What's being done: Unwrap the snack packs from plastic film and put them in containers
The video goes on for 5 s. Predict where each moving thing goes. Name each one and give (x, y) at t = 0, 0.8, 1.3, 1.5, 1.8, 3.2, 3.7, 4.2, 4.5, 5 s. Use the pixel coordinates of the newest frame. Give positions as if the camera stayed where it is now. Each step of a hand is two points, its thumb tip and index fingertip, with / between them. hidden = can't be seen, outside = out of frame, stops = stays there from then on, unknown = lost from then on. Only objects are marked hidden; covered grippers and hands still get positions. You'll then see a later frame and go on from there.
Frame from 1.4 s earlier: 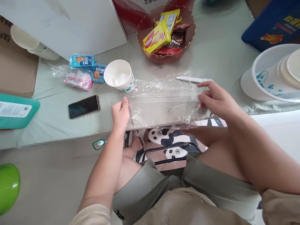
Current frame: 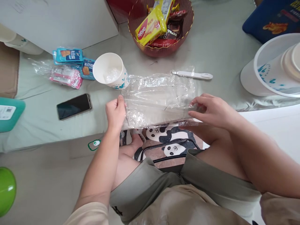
clear plastic film: (159, 101) (161, 102) (162, 102) (162, 103) (161, 101) (158, 104) (154, 101) (151, 101) (145, 99) (148, 102)
left hand: (121, 96)/(125, 107) (120, 96)/(124, 107) (121, 96)/(124, 107) (120, 96)/(124, 107) (120, 97)/(124, 107) (114, 100)/(108, 103) (136, 124)/(141, 126) (122, 114)/(122, 114) (112, 105)/(115, 106) (115, 104)/(115, 109)
right hand: (191, 111)/(193, 109) (209, 106)/(206, 98) (201, 112)/(197, 105) (202, 113)/(197, 111) (193, 103)/(195, 102) (178, 118)/(171, 118) (178, 117)/(172, 113) (185, 91)/(187, 96) (168, 88)/(171, 84) (174, 90)/(173, 78)

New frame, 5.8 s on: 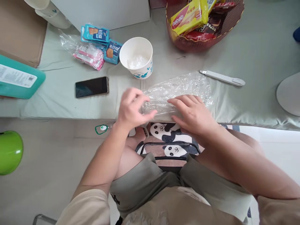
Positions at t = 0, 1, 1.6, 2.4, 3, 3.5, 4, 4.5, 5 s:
clear plastic film: (174, 94) (172, 97) (178, 92) (166, 83) (174, 87) (173, 88) (168, 95) (169, 95) (170, 98)
left hand: (153, 109)/(147, 100) (184, 141)/(190, 136) (164, 105)/(166, 99) (154, 102)/(163, 98) (164, 97)/(166, 101) (162, 97)/(156, 81) (152, 98)/(152, 86) (163, 111)/(169, 103) (156, 97)/(157, 93)
right hand: (174, 113)/(167, 102) (175, 116)/(170, 108) (174, 116)/(170, 116) (170, 118)/(167, 114) (182, 113)/(182, 96) (182, 96)/(186, 77) (179, 101)/(179, 88) (173, 110)/(171, 106) (180, 96)/(182, 82)

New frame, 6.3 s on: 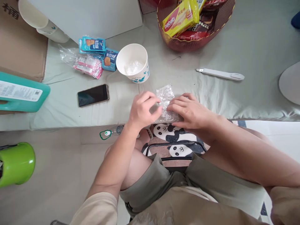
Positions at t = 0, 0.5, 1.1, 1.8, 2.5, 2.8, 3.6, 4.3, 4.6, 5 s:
clear plastic film: (166, 103) (163, 105) (166, 102) (161, 101) (151, 67) (144, 67) (133, 67) stops
clear plastic film: (110, 59) (110, 59) (110, 59) (110, 59) (110, 59) (110, 59) (109, 66) (156, 98) (165, 88) (166, 85)
bunch of blue snack packs: (110, 60) (110, 60) (110, 60) (110, 60) (110, 60) (110, 60) (108, 66) (155, 99) (163, 90) (164, 85)
white utility knife: (221, 74) (221, 74) (221, 74) (221, 74) (221, 74) hidden hidden (205, 74) (211, 70) (176, 97)
left hand: (160, 107)/(162, 105) (154, 120)/(159, 117) (162, 105)/(160, 97) (161, 105)/(157, 95) (124, 87)/(124, 86) (123, 89)/(123, 92) (110, 88)/(111, 91) (151, 94)/(148, 92) (161, 86)/(157, 83) (162, 85)/(160, 80)
right hand: (171, 123)/(168, 113) (171, 119)/(167, 116) (172, 106)/(170, 91) (167, 105)/(164, 105) (145, 76)/(148, 70) (130, 68)/(129, 67) (88, 63)/(100, 51) (197, 81)/(197, 72) (204, 76)/(205, 75) (171, 90)/(171, 104)

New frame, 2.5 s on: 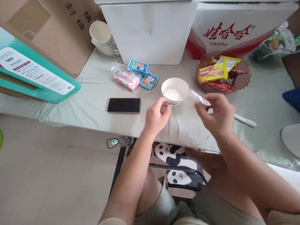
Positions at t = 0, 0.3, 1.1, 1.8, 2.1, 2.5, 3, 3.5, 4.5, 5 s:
clear plastic film: (196, 99) (188, 96) (173, 91) stops
clear plastic film: (149, 81) (149, 81) (147, 84) (191, 122) (197, 115) (198, 113) (188, 107) (198, 120) (201, 118) (208, 108)
bunch of blue snack packs: (149, 81) (149, 81) (147, 84) (190, 123) (196, 116) (197, 113) (189, 108) (198, 120) (197, 124) (201, 118)
white utility knife: (240, 118) hidden hidden (230, 112) (233, 109) (217, 124) (219, 118) (242, 112) stops
left hand: (171, 108)/(171, 106) (167, 108)/(167, 110) (157, 105)/(156, 107) (198, 119)/(186, 115) (202, 115)/(192, 110) (203, 114)/(195, 108) (188, 105)/(182, 101) (196, 111)/(194, 113) (202, 123)/(196, 111) (202, 128)/(200, 128)
right hand: (193, 105)/(197, 101) (175, 93)/(170, 91) (136, 79)/(146, 73) (223, 116)/(224, 109) (229, 114)/(228, 113) (214, 121)/(205, 130) (216, 119)/(213, 120) (207, 131)/(206, 131) (222, 106)/(219, 112) (228, 105)/(224, 105)

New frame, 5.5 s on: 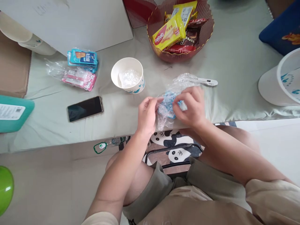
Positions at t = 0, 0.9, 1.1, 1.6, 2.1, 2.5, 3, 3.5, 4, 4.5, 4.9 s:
clear plastic film: (172, 100) (163, 106) (162, 107) (167, 107) (167, 105) (165, 103) (164, 106) (165, 110) (166, 116) (165, 109) (165, 99)
bunch of blue snack packs: (171, 105) (173, 105) (173, 107) (174, 107) (180, 106) (175, 104) (180, 110) (177, 106) (176, 107) (180, 108) (172, 110)
left hand: (157, 98)/(156, 105) (148, 106)/(150, 95) (143, 107)/(146, 99) (158, 98)/(155, 100) (137, 95)/(138, 103) (150, 110)/(145, 110) (163, 121)/(163, 125) (151, 132)/(140, 138) (142, 104)/(145, 102) (132, 94)/(133, 95) (163, 112)/(165, 102)
right hand: (175, 100)/(174, 101) (175, 114)/(164, 97) (175, 111)/(166, 98) (173, 104)/(169, 97) (206, 90)/(200, 84) (183, 107)/(174, 107) (184, 99)/(182, 101) (199, 91)/(213, 101) (187, 104)/(182, 101) (198, 88)/(195, 84) (169, 116)/(168, 99)

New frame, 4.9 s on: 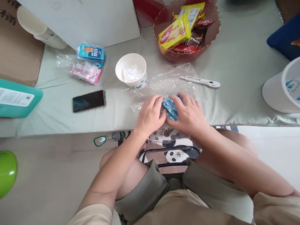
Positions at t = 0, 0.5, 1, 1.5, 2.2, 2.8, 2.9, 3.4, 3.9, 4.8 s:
clear plastic film: (165, 97) (170, 111) (171, 111) (173, 109) (179, 105) (172, 100) (173, 102) (173, 125) (177, 115) (166, 91)
bunch of blue snack packs: (172, 108) (182, 95) (208, 68) (180, 40) stops
left hand: (162, 109)/(165, 100) (165, 112)/(163, 98) (164, 112)/(165, 99) (165, 112)/(165, 99) (170, 111)/(166, 97) (172, 108)/(168, 93) (168, 106)/(165, 93) (169, 122)/(164, 92) (171, 115)/(164, 82) (136, 86)/(132, 89)
right hand: (168, 114)/(168, 97) (184, 102)/(181, 88) (205, 66)/(208, 72) (198, 68)/(208, 53) (199, 93)/(202, 86) (180, 103)/(174, 106) (186, 102)/(182, 107) (193, 143)/(205, 143) (195, 127)/(205, 129) (188, 85)/(187, 86)

